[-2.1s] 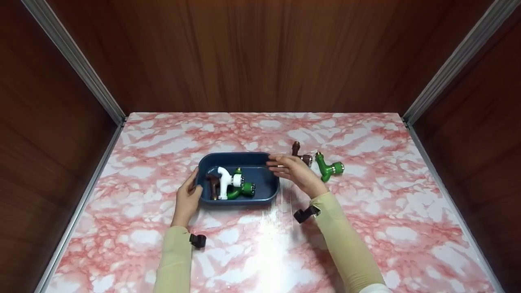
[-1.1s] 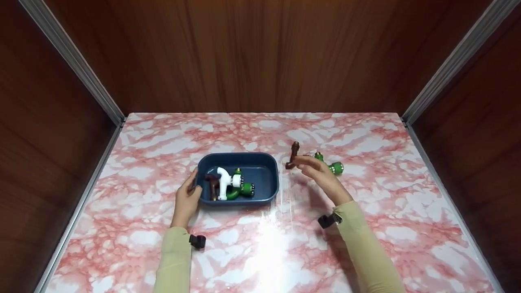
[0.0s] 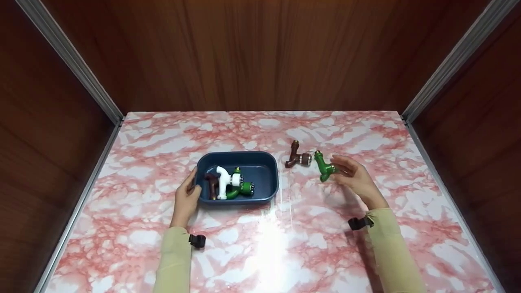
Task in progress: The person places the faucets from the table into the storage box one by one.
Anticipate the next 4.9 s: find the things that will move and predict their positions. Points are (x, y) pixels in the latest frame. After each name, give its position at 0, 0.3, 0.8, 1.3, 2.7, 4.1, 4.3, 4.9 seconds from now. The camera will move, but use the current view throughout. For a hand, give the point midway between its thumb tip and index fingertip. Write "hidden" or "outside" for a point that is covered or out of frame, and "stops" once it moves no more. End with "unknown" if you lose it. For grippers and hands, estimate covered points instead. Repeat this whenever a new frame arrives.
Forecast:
right hand: (335, 164) (341, 163) (351, 160) (354, 159) (347, 157) (342, 160) stops

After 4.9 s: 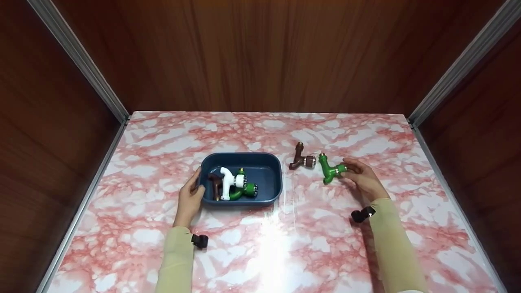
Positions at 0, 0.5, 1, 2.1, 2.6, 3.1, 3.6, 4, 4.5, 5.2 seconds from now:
green faucet: (331, 171) (331, 171) (330, 171) (332, 170) (332, 171) (332, 172) (332, 173) (329, 171) (323, 168) (314, 167)
right hand: (345, 165) (345, 165) (345, 164) (350, 160) (347, 163) (347, 164) (348, 165) (345, 163) (339, 161) (330, 159)

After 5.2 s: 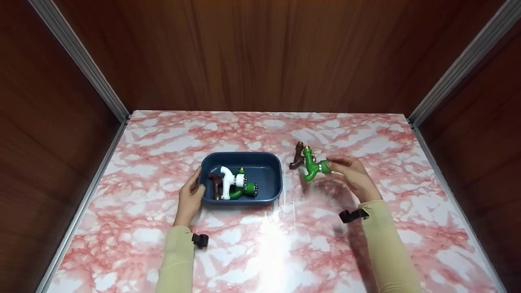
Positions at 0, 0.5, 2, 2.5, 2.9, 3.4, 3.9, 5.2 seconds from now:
green faucet: (314, 167) (303, 168) (272, 178) (270, 180) (268, 180) (265, 181) (258, 182) (253, 184)
right hand: (330, 159) (320, 160) (288, 169) (284, 170) (283, 170) (278, 170) (271, 171) (267, 175)

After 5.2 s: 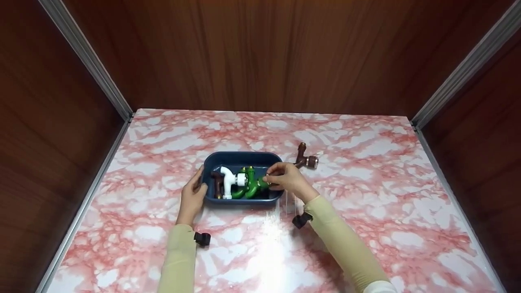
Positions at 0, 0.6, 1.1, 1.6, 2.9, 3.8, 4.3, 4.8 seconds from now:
green faucet: (255, 184) (252, 184) (250, 185) (248, 186) (240, 184) stops
right hand: (269, 175) (267, 177) (266, 178) (266, 180) (265, 176) (274, 173) (281, 169) (290, 167)

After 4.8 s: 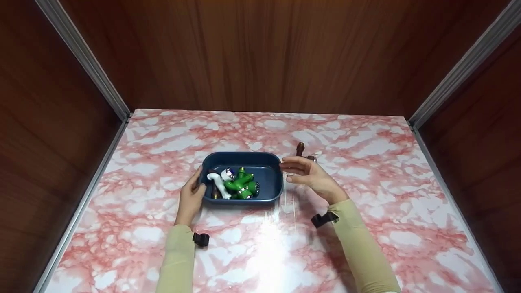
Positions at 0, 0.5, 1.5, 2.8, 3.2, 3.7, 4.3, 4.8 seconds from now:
right hand: (289, 167) (297, 165) (312, 162) (328, 159) (327, 158) (325, 159) (320, 158) (318, 158)

